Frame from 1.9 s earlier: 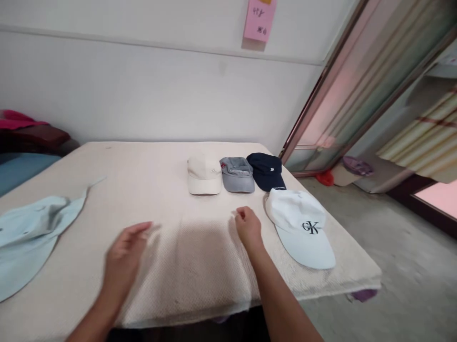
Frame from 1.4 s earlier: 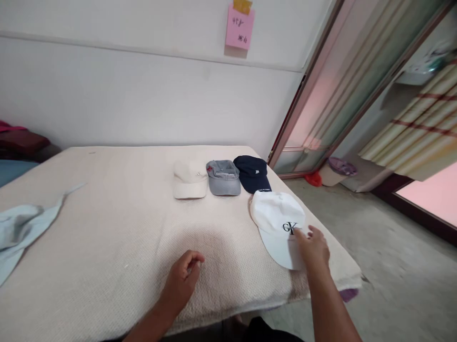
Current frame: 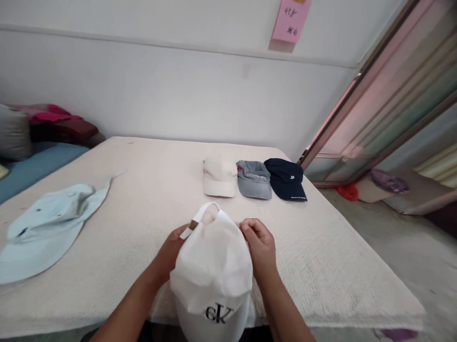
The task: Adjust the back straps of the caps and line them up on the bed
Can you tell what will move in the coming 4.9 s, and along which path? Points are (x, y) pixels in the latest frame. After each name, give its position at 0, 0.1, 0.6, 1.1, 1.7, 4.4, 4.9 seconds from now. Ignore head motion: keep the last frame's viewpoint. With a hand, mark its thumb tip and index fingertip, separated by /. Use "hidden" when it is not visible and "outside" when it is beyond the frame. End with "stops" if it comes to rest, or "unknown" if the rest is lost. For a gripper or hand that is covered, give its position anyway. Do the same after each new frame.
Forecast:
white CK logo cap: (212, 276) (212, 284) (208, 304) (212, 299) (196, 280) hidden (86, 219)
left hand: (204, 236)/(206, 234) (213, 250)/(214, 251) (205, 250)/(212, 254) (210, 248)/(215, 257) (171, 223)/(179, 226) unknown
right hand: (243, 225)/(241, 230) (232, 226)/(228, 226) (202, 251)/(198, 246) (215, 225)/(213, 237) (220, 223)/(214, 236) (215, 228)/(213, 227) (228, 227)/(226, 226)

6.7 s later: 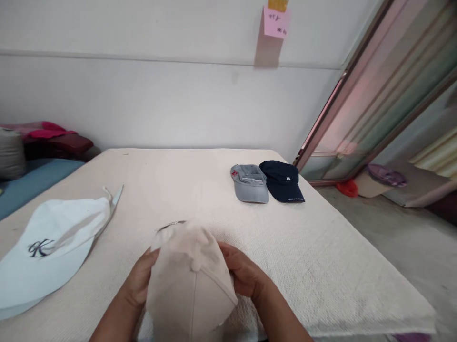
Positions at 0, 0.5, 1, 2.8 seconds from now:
beige cap: (191, 280) (200, 297) (198, 315) (195, 290)
left hand: (171, 253)/(182, 243) (188, 261)/(196, 250) (198, 252)/(200, 262) (174, 239)/(186, 241)
right hand: (213, 264)/(202, 246) (212, 249)/(208, 241) (197, 259)/(192, 251) (223, 231)/(219, 229)

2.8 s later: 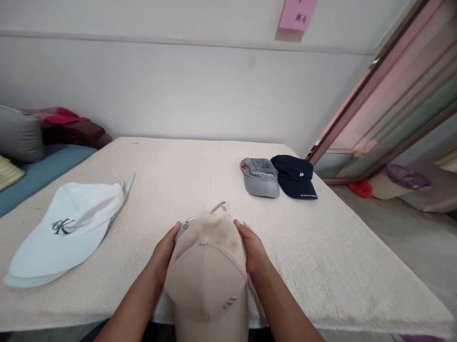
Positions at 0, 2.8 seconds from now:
beige cap: (207, 276) (135, 205)
right hand: (235, 222)/(231, 220) (277, 224)/(276, 223)

